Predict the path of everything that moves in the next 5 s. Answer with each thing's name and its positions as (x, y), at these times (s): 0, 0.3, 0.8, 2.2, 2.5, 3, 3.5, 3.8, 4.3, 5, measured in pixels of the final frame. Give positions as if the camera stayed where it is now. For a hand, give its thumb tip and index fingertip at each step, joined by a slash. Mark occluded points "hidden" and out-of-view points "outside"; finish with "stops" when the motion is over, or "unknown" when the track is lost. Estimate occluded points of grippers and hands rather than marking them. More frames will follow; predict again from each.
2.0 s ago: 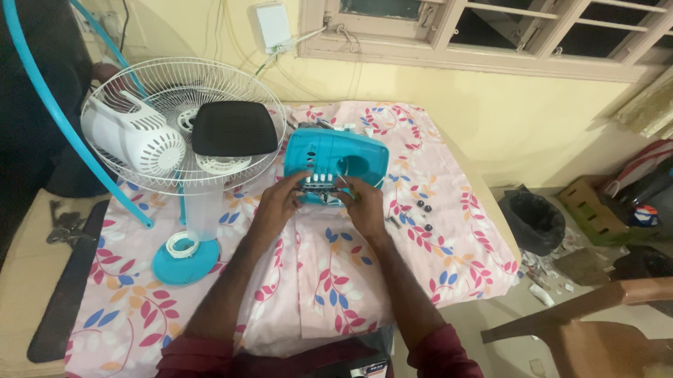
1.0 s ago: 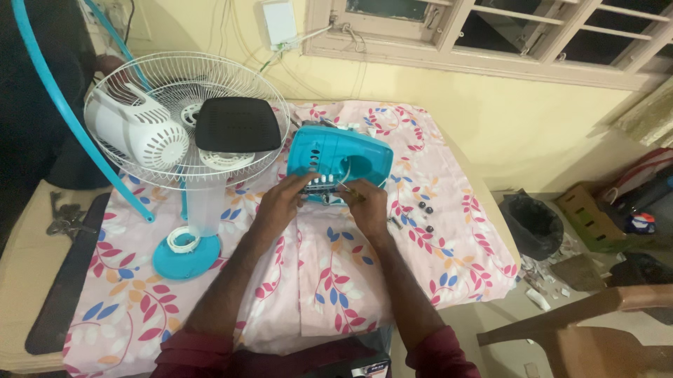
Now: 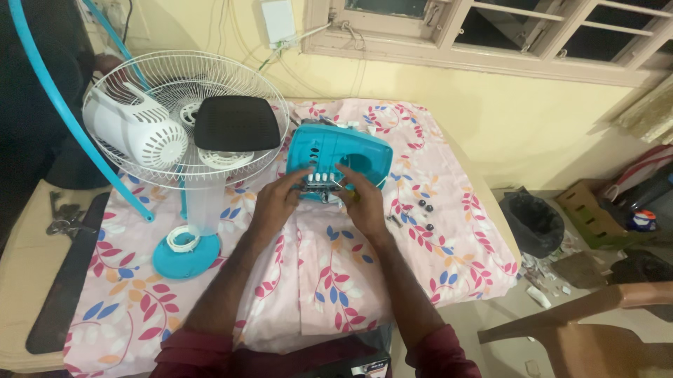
left hand: (294, 192)/(310, 168) (294, 194)/(309, 169) (300, 191)/(304, 185) (297, 187)/(302, 177) (295, 187)/(300, 177) (296, 189)/(310, 167) (293, 191)/(309, 167) (293, 192)/(309, 168) (291, 193)/(310, 168) (296, 185)/(297, 182)
right hand: (337, 195)/(339, 167) (335, 197)/(329, 172) (334, 198)/(332, 175) (337, 193)/(337, 170) (336, 194)/(337, 171) (338, 191)/(339, 179) (339, 191)/(337, 184) (338, 191)/(337, 185) (338, 191)/(338, 186) (335, 193)/(339, 168)

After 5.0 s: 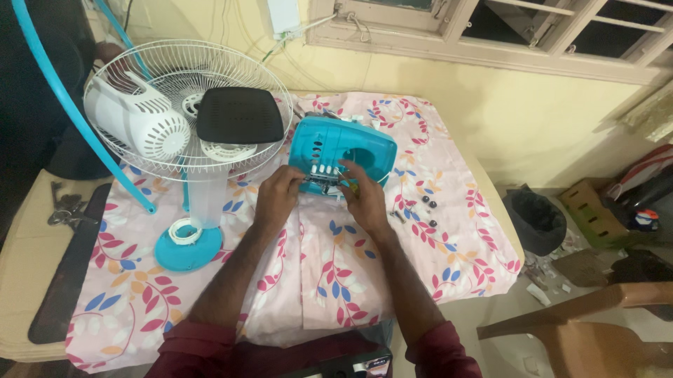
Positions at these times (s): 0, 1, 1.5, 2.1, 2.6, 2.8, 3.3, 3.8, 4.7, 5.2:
right hand: (339, 188)/(344, 163) (337, 194)/(330, 164) (337, 195)/(330, 167) (338, 198)/(332, 169) (337, 198)/(331, 170) (337, 198)/(331, 169) (335, 198)/(332, 169) stops

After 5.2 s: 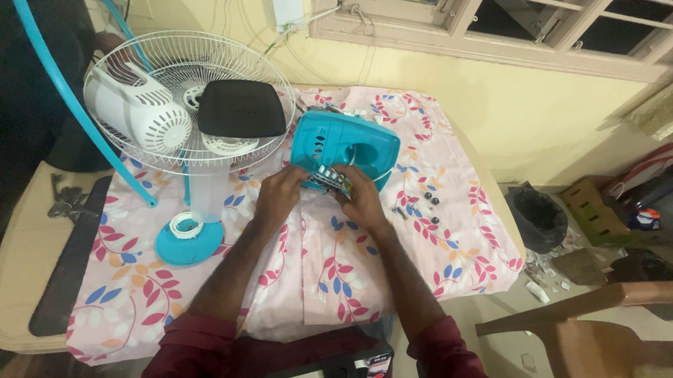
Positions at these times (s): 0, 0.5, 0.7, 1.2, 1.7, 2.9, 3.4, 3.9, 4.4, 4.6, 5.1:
black switch assembly with white push buttons: (329, 177) (327, 176) (326, 177) (328, 177) (327, 178) (319, 175) (315, 173) (315, 172) (318, 177) (320, 180) (324, 172)
left hand: (301, 180)/(305, 174) (302, 178)/(305, 175) (302, 178)/(304, 175) (302, 181)/(305, 177) (302, 180)/(305, 177) (300, 178)/(303, 170) (305, 179)/(306, 161) (319, 195)/(317, 153) (320, 199)/(321, 160) (317, 201)/(325, 163) (313, 190)/(317, 158)
right hand: (333, 195)/(332, 167) (334, 192)/(340, 167) (334, 191)/(339, 168) (334, 193)/(337, 170) (336, 194)/(336, 169) (333, 190)/(339, 166) (332, 191)/(329, 179) (327, 193)/(331, 169) (331, 186)/(338, 158) (338, 184)/(335, 168) (340, 182)/(342, 171)

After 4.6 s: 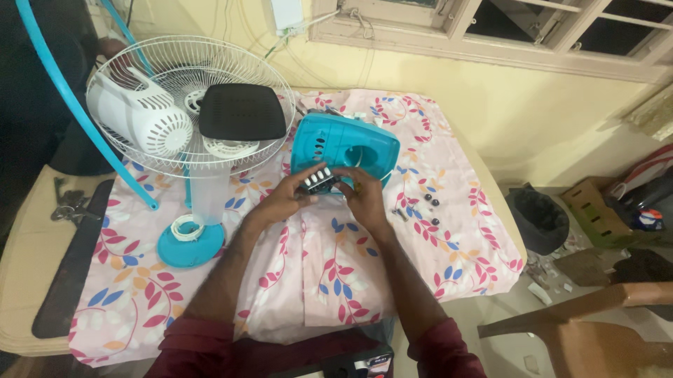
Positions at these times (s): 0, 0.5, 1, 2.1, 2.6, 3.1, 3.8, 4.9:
left hand: (317, 202)/(325, 164) (313, 191)/(317, 159) (304, 188)/(314, 163) (298, 186)/(315, 161) (294, 189)/(312, 160) (297, 186)/(311, 162) stops
right hand: (337, 185)/(334, 169) (339, 183)/(342, 172) (335, 188)/(337, 162) (336, 192)/(336, 167) (340, 190)/(340, 168) (343, 189)/(341, 168) (329, 196)/(331, 167) (333, 192)/(339, 166)

